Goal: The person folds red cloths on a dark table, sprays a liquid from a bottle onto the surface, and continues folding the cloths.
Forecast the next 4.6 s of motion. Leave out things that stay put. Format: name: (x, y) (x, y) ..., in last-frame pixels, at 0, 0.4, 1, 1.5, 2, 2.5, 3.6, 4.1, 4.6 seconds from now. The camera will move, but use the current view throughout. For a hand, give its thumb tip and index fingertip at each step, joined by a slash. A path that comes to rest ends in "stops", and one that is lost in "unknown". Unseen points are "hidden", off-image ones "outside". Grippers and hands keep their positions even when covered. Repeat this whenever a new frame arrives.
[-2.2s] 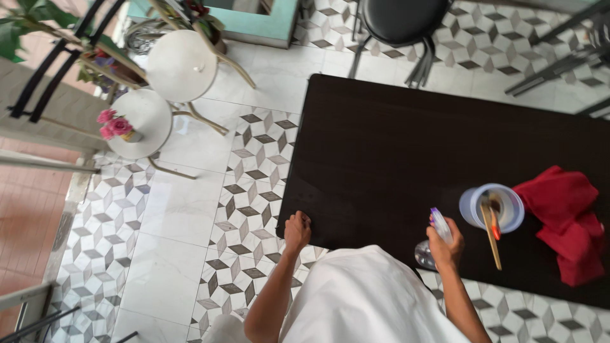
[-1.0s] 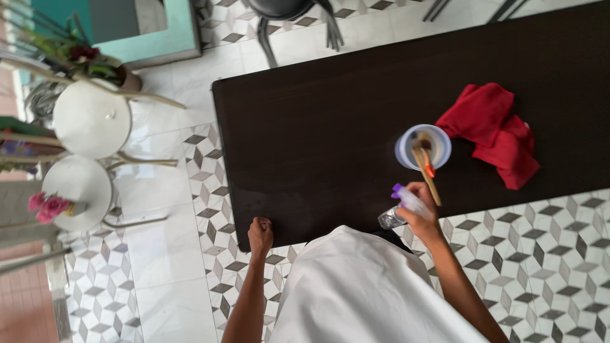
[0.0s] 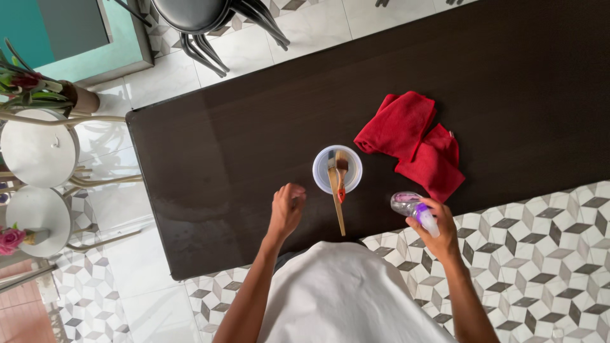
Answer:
clear spray bottle with purple nozzle: (415, 208) (412, 192) stops
red cloth with small tag: (434, 164) (434, 164) (450, 150) (322, 125) (199, 125) (245, 161) (257, 104) (293, 100) (260, 146)
left hand: (302, 196)/(300, 191) (279, 204)/(277, 203) (289, 181)/(287, 175) (293, 123)/(290, 95) (170, 153)/(162, 144) (230, 205)/(228, 200) (257, 115)/(247, 100) (291, 111)/(287, 91) (252, 157)/(247, 139)
right hand: (408, 221)/(422, 200) (448, 177)/(451, 161) (471, 143)/(478, 132) (337, 120)/(335, 102) (245, 123)/(240, 113) (280, 189)/(279, 185) (258, 113)/(252, 94) (292, 110)/(294, 90) (257, 160)/(255, 136)

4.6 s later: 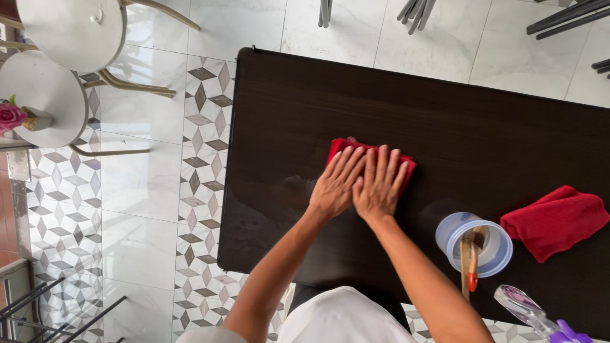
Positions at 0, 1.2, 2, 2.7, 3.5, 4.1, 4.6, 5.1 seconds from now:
red cloth with small tag: (371, 164) (289, 89) (360, 120) (481, 128) (350, 150) (301, 114) (308, 149) (315, 130)
left hand: (360, 177)/(363, 152) (285, 109)/(276, 83) (365, 134)/(355, 105) (470, 144)/(489, 117) (336, 171)/(343, 142) (298, 138)/(287, 110) (307, 173)/(292, 146) (315, 156)/(301, 125)
right hand: (358, 178)/(372, 149) (285, 108)/(282, 74) (364, 135)/(362, 103) (467, 142)/(497, 118) (334, 168)/(351, 138) (298, 132)/(293, 103) (309, 164)/(303, 137) (314, 148)/(309, 119)

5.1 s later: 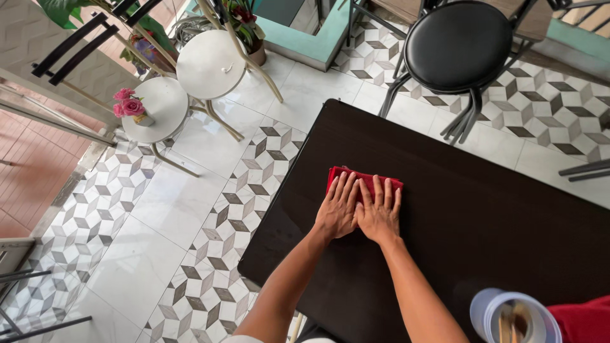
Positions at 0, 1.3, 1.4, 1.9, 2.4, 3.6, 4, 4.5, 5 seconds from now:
red cloth with small tag: (364, 189) (420, 212) (421, 203) (443, 183) (418, 226) (458, 203) (409, 230) (397, 186) (425, 167)
left hand: (359, 208)/(356, 180) (412, 238)/(412, 206) (415, 226)/(414, 195) (434, 198)/(442, 171) (403, 248)/(414, 217) (449, 226)/(463, 198) (394, 257)/(404, 228) (394, 215)/(389, 180) (423, 192)/(421, 158)
right hand: (357, 206)/(362, 181) (407, 233)/(419, 205) (409, 222)/(419, 193) (429, 194)/(446, 173) (399, 239)/(420, 214) (445, 218)/(468, 198) (393, 251)/(411, 225) (385, 207)/(396, 176) (418, 186)/(428, 158)

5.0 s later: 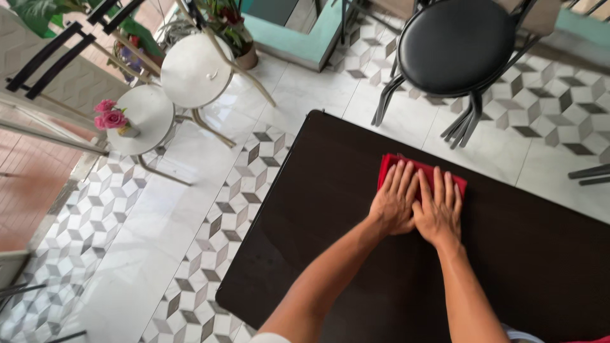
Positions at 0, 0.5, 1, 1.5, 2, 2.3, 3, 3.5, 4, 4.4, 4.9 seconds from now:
red cloth with small tag: (421, 182) (412, 253) (391, 220) (420, 180) (414, 247) (367, 222) (420, 212) (370, 251) (419, 171) (412, 228) (339, 209)
left hand: (419, 210)/(416, 172) (398, 283)/(403, 247) (383, 245)/(381, 211) (415, 208)/(414, 173) (398, 286)/(403, 247) (352, 253)/(357, 217) (411, 250)/(413, 209) (353, 285)/(357, 245) (410, 205)/(411, 166) (396, 264)/(403, 225) (334, 247)/(327, 205)
right hand: (414, 202)/(424, 172) (391, 274)/(408, 243) (376, 240)/(386, 209) (409, 202)/(419, 170) (389, 271)/(407, 238) (346, 244)/(364, 211) (404, 236)/(420, 206) (349, 276)/(363, 242) (403, 194)/(416, 163) (390, 252)/(409, 222) (326, 235)/(331, 199)

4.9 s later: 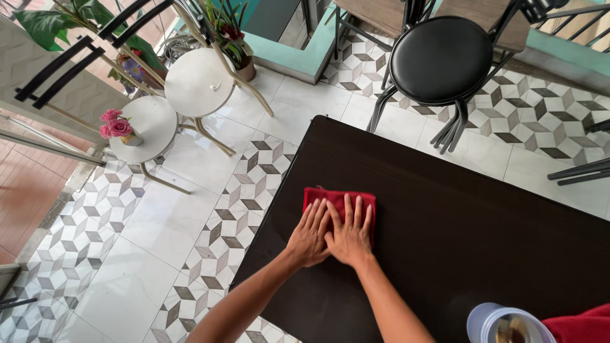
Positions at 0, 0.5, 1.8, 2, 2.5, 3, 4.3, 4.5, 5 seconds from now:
red cloth with small tag: (339, 210) (393, 183) (370, 153) (398, 186) (389, 242) (466, 194) (356, 220) (370, 224) (373, 226)
left hand: (336, 244)/(329, 206) (393, 222)/(384, 179) (369, 186)/(362, 148) (391, 224)/(390, 182) (370, 280)/(368, 233) (445, 238)/(448, 185) (362, 231)/(358, 207) (373, 241)/(371, 210) (367, 232)/(369, 207)
right hand: (329, 234)/(332, 201) (384, 206)/(390, 177) (360, 173)/(366, 146) (384, 209)/(396, 182) (357, 257)/(371, 224) (438, 213)/(453, 182) (343, 248)/(362, 222) (355, 256)/(372, 233) (366, 248)/(373, 220)

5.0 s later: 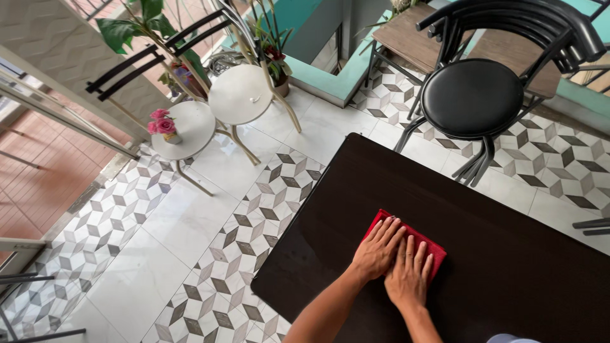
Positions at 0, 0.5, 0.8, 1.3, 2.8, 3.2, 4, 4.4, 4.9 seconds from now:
red cloth with small tag: (404, 245) (370, 187) (403, 189) (396, 243) (391, 241) (435, 220) (367, 197) (372, 148) (429, 224)
left hand: (398, 250)/(404, 227) (363, 187)/(361, 166) (400, 191)/(400, 169) (386, 255)/(394, 229) (379, 248)/(383, 223) (426, 229)/(432, 205) (355, 206)/(356, 183) (368, 154)/(364, 134) (422, 233)/(421, 206)
right hand: (393, 265)/(405, 239) (366, 202)/(366, 180) (399, 204)/(404, 184) (378, 268)/(393, 244) (372, 260)/(385, 234) (419, 243)/(429, 221) (354, 217)/(357, 192) (361, 165)/(366, 144) (417, 244)/(425, 222)

